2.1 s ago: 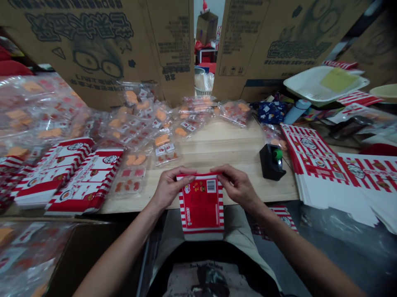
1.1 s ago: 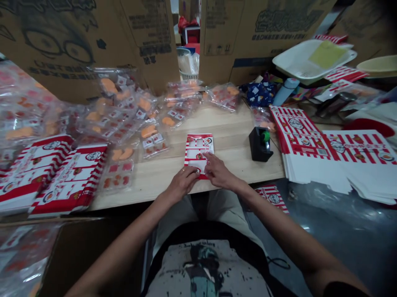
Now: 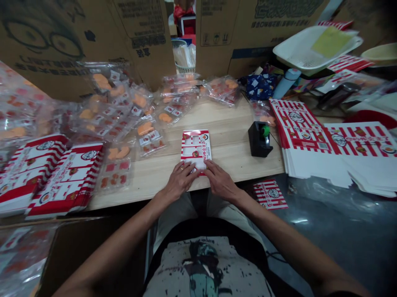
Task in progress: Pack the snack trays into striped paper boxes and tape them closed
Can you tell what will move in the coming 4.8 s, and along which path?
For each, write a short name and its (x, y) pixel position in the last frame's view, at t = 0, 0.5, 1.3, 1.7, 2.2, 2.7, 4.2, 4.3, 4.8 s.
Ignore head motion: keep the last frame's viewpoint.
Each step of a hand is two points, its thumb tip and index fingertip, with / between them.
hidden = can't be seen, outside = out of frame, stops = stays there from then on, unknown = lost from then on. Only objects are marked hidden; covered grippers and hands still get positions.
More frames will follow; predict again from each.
red and white striped paper box: (196, 151) (199, 149) (199, 135) (212, 145) (215, 149) (208, 147) (198, 148) stops
left hand: (193, 177)/(200, 172) (193, 174)/(190, 161) (188, 124)/(190, 115) (203, 140)/(211, 134) (207, 147)/(211, 143) (209, 150)/(203, 137) (174, 163)/(178, 156) (186, 165)/(188, 159) (172, 158)/(171, 153)
right hand: (212, 180)/(201, 172) (217, 174)/(205, 169) (269, 138)/(265, 135) (265, 137)/(270, 142) (265, 152)/(268, 156) (210, 148)/(214, 120) (267, 153)/(265, 148) (266, 152)/(265, 148) (263, 147)/(265, 147)

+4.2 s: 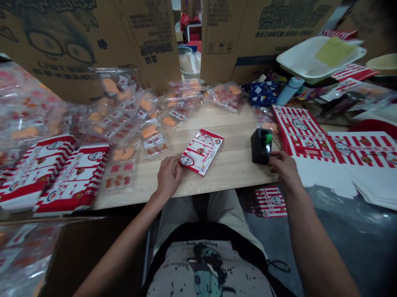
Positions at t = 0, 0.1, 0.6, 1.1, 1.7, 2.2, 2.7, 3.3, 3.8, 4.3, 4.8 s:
red and white striped paper box: (202, 152) (203, 152) (202, 154) (211, 168) (208, 170) (110, 145) (117, 171) (173, 166) (172, 163) (178, 182) (179, 181)
clear wrapped snack tray: (153, 139) (153, 139) (153, 139) (153, 139) (153, 139) (160, 138) (167, 136) (227, 154) (224, 144) (211, 154) (227, 147)
left hand: (177, 166)/(181, 159) (189, 168)/(191, 163) (176, 161)/(174, 156) (194, 192)/(188, 156) (207, 207)/(205, 176) (96, 150)/(94, 145) (98, 159)/(105, 160) (183, 163)/(179, 145) (182, 177)/(180, 144) (175, 157)/(176, 150) (195, 193)/(190, 168)
right hand: (270, 159)/(268, 154) (269, 158)/(268, 154) (266, 153)/(268, 153) (268, 153)/(269, 151) (227, 162)/(231, 152) (182, 140)/(181, 138) (173, 138)/(168, 135) (219, 166)/(222, 148) (225, 163)/(223, 140) (216, 172)/(208, 149) (234, 171)/(227, 148)

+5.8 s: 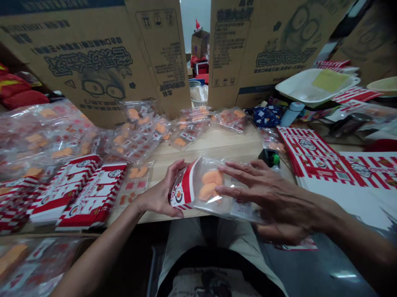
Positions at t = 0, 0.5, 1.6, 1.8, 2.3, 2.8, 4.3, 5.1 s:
red and white striped paper box: (184, 186) (192, 194) (198, 182) (198, 184) (198, 187) (197, 175) (189, 169) (189, 171)
clear wrapped snack tray: (223, 190) (227, 201) hidden hidden hidden hidden hidden hidden
left hand: (184, 218)/(184, 162) (188, 224)/(200, 172) (189, 184)/(181, 172) (183, 180)/(177, 170) (165, 171)/(176, 169) (199, 193)/(192, 174) (174, 168)/(174, 165) (182, 172)/(182, 164)
right hand: (251, 228)/(217, 195) (259, 230)/(218, 202) (226, 175)/(223, 172) (228, 176)/(225, 174) (221, 177)/(214, 178) (221, 177)/(209, 167) (208, 167)/(202, 162) (208, 167)/(199, 162)

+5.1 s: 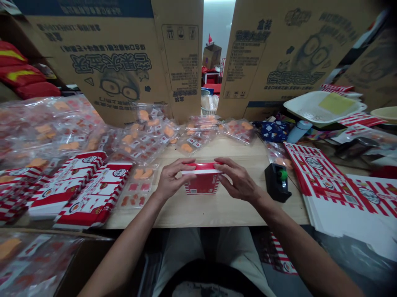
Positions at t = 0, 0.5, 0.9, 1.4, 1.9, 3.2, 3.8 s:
red and white striped paper box: (202, 178) (202, 180) (202, 181) (209, 182) (240, 189) (240, 190) (236, 186)
black tape dispenser: (278, 182) (278, 182) (278, 182) (278, 182) (278, 182) hidden (288, 186)
left hand: (195, 178)/(195, 170) (195, 168)/(197, 166) (194, 180)/(198, 174) (206, 175)/(211, 169) (234, 179)/(241, 176) (233, 182)/(236, 180) (232, 189)/(235, 181)
right hand: (221, 176)/(212, 170) (218, 169)/(214, 172) (222, 178)/(212, 174) (226, 172)/(216, 169) (285, 183)/(286, 185) unknown

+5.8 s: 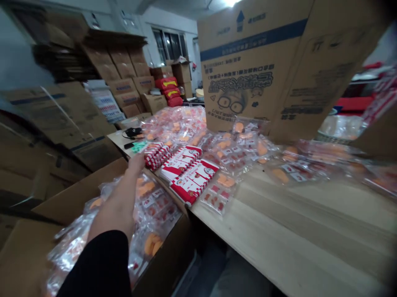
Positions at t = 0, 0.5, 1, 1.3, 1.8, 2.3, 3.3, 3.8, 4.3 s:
red and white striped paper box: (195, 179) (198, 176) (254, 176) (364, 244) outside outside outside (376, 246) (339, 281)
left hand: (145, 157)/(147, 155) (208, 187)/(201, 182) (238, 162)/(242, 158) (320, 213)/(339, 208) (331, 247)/(341, 217) (360, 264)/(345, 254) (369, 241)/(363, 247) (337, 250)/(333, 256) unknown

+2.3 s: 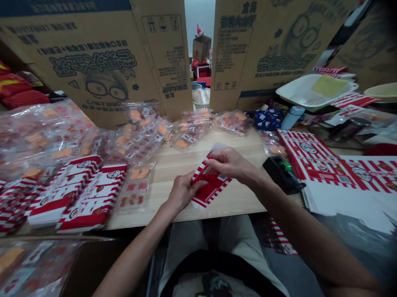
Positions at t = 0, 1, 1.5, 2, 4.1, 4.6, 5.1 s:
red and white striped paper box: (210, 177) (215, 161) (212, 167) (204, 198) hidden (229, 169) (227, 168)
black tape dispenser: (283, 175) (283, 175) (283, 175) (283, 175) (283, 175) (281, 169) (279, 167)
left hand: (206, 182)/(205, 180) (203, 167)/(206, 172) (203, 181)/(206, 184) unknown
right hand: (206, 160)/(213, 169) (232, 140)/(221, 148) (232, 148)/(222, 155) (215, 169)/(214, 165) (262, 173)/(256, 167) (290, 174)/(297, 176) (289, 187)/(293, 192)

